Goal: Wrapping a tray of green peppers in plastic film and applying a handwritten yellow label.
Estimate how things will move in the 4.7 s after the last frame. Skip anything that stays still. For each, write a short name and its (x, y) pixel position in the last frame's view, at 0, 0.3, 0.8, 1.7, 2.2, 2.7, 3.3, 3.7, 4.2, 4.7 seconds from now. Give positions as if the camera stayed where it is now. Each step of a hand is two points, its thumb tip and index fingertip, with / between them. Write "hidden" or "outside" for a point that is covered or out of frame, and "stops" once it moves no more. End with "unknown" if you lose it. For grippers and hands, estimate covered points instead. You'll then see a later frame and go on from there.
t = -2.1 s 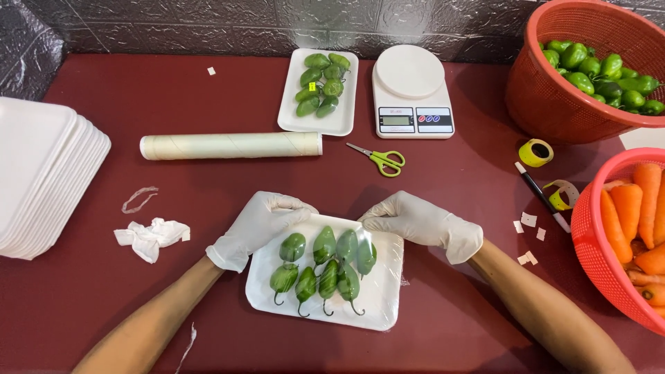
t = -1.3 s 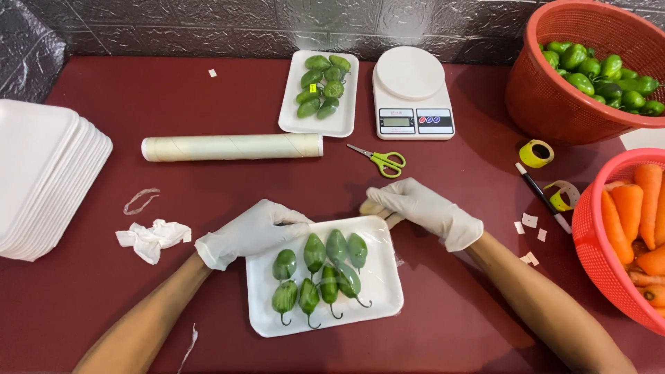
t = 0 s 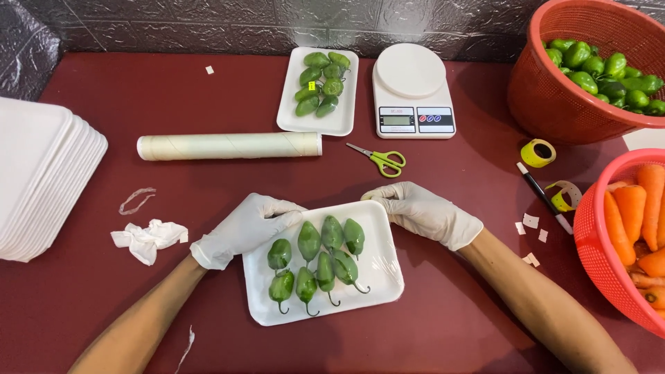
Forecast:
white tray of green peppers wrapped in film: (323, 262) (321, 256) (329, 269) (320, 301) (322, 288) (327, 286) (323, 287) (321, 278) (330, 299) (330, 294)
left hand: (298, 219)/(310, 214) (296, 216)/(309, 212) (307, 215)/(319, 223) (331, 233)/(338, 233) (321, 218)/(327, 217) (320, 217)/(327, 213) (318, 213)/(324, 211) (312, 206)/(319, 205) (323, 214)/(333, 208) (317, 207)/(328, 204)
right hand: (371, 203)/(361, 202) (372, 184)/(357, 197) (363, 200)/(359, 207) (343, 223)/(342, 234) (351, 213)/(350, 214) (353, 204)/(353, 217) (345, 213)/(344, 205) (350, 196)/(336, 210) (342, 221)/(327, 223) (364, 218)/(361, 222)

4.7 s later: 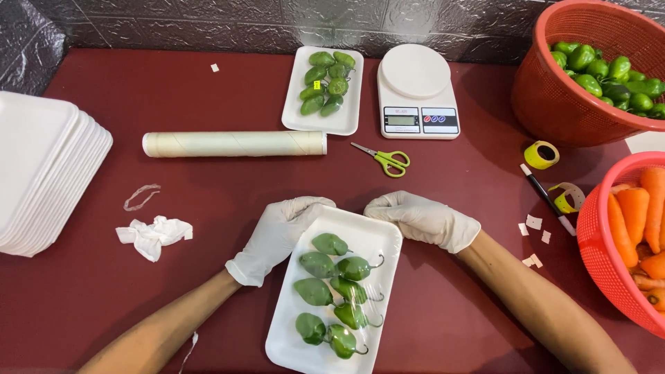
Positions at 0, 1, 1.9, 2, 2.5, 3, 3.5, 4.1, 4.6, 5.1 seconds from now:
white tray of green peppers wrapped in film: (335, 292) (329, 291) (334, 284) (332, 281) (333, 273) (331, 274) (330, 270) (335, 266) (334, 269) (329, 275)
left hand: (323, 205)/(334, 202) (320, 204)/(331, 201) (310, 197)/(328, 196) (308, 195)/(324, 193) (297, 189)/(315, 188) (303, 190)/(320, 189) (295, 186)/(312, 186) (294, 186)/(310, 184) (297, 186)/(313, 186) (300, 188)/(317, 189)
right hand: (369, 217)/(365, 221) (358, 223)/(345, 218) (365, 197)/(365, 223) (365, 189)/(359, 213) (365, 194)/(363, 197) (367, 193)/(367, 205) (368, 184)/(361, 200) (357, 192)/(353, 189) (361, 187)/(355, 196) (364, 189)/(352, 179)

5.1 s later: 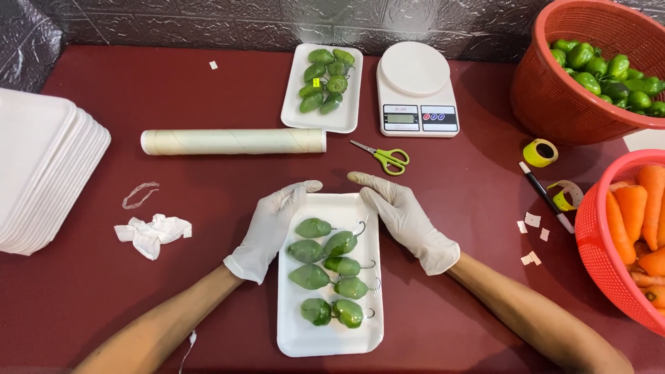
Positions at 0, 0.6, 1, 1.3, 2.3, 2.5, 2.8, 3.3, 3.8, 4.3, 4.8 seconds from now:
white tray of green peppers wrapped in film: (329, 273) (329, 272) (341, 260) (340, 260) (347, 250) (341, 251) (334, 233) (325, 231) stops
left hand: (300, 186)/(316, 187) (303, 185)/(318, 186) (297, 187)/(308, 202) (301, 183)/(310, 188) (304, 198)/(308, 210) (298, 197)/(306, 208) (289, 187)/(292, 193) (266, 165)/(264, 164) (253, 165)/(243, 197) (260, 175)/(253, 191) (288, 183)/(285, 208)
right hand: (364, 187)/(351, 177) (351, 187)/(354, 213) (360, 182)/(359, 202) (360, 179)/(357, 198) (371, 171)/(364, 180) (375, 174)/(370, 155) (386, 163)/(382, 148) (380, 175)/(376, 154) (396, 167)/(390, 148) (402, 164)/(400, 144) (389, 200)/(387, 196)

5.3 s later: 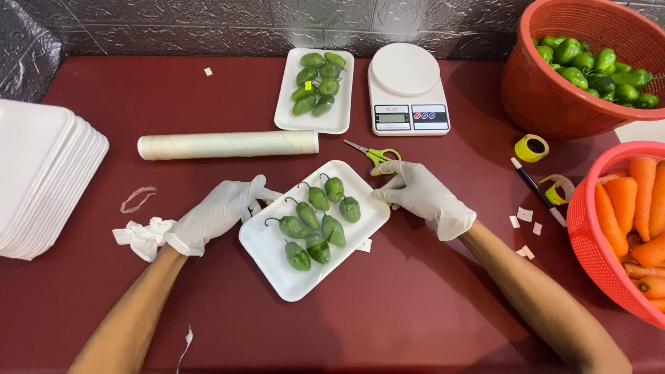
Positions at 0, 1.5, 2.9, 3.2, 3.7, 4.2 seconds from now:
white tray of green peppers wrapped in film: (314, 229) (321, 225) (343, 209) stops
left hand: (267, 174)/(280, 206) (247, 171)/(254, 196) (274, 177)/(275, 192) (274, 176)/(274, 190) (248, 171)/(249, 175) (240, 170)/(236, 167)
right hand: (374, 199)/(373, 179) (380, 174)/(376, 172) (395, 169)/(398, 179) (394, 166)/(399, 181) (402, 152)/(399, 161) (412, 153)/(408, 158)

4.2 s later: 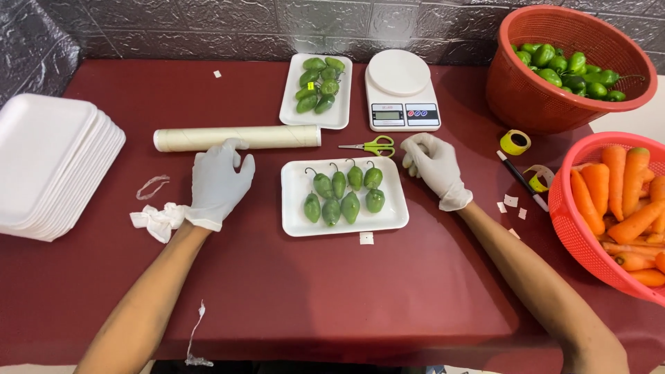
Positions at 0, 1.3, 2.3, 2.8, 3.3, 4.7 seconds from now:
curled strip of yellow labels: (539, 179) (539, 179) (537, 157) (496, 174) (444, 197) (391, 292)
roll of plastic film: (237, 138) (219, 131) stops
left hand: (250, 159)/(246, 157) (196, 135)/(199, 120) (235, 147)/(230, 116) (286, 175)/(287, 139) (297, 194)/(311, 160) (387, 278)/(387, 279)
right hand: (406, 144)/(403, 149) (495, 168)/(498, 157) (521, 164)/(517, 152) (472, 167)/(460, 170) (440, 210)/(430, 186) (391, 272)/(373, 255)

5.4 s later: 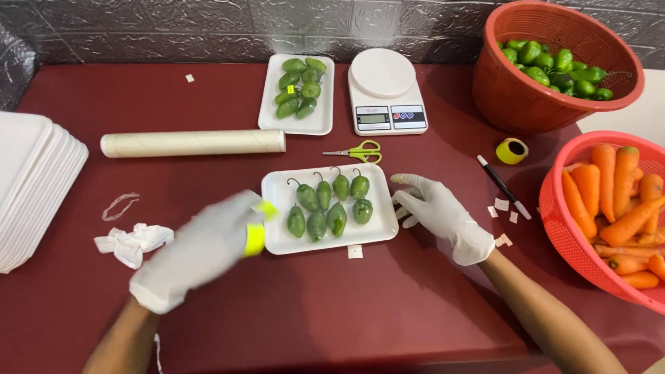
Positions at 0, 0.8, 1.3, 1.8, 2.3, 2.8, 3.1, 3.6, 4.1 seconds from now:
white tray of green peppers wrapped in film: (329, 208) (256, 193) stops
green-handled scissors: (357, 153) (357, 153) (357, 153) (357, 153) (357, 153) (357, 153) (357, 153) (357, 154) (383, 177)
curled strip of yellow labels: (258, 229) (190, 186) (188, 176) (197, 185) (200, 186) (202, 187) (189, 176) (288, 226) (335, 258)
left hand: (263, 239)/(276, 226) (180, 181)/(190, 178) (175, 171)/(174, 168) (186, 180)/(189, 187) (183, 182)/(187, 192) (187, 180)/(189, 190) (182, 169)/(183, 176) (286, 211)/(289, 214) (340, 254)/(340, 263)
right hand: (399, 198)/(391, 182) (312, 182)/(316, 171) (299, 221)/(308, 212) (290, 221)/(308, 223) (280, 221)/(300, 223) (270, 220)/(286, 228) (269, 222)/(283, 224) (368, 166)/(362, 154) (392, 188)/(382, 162)

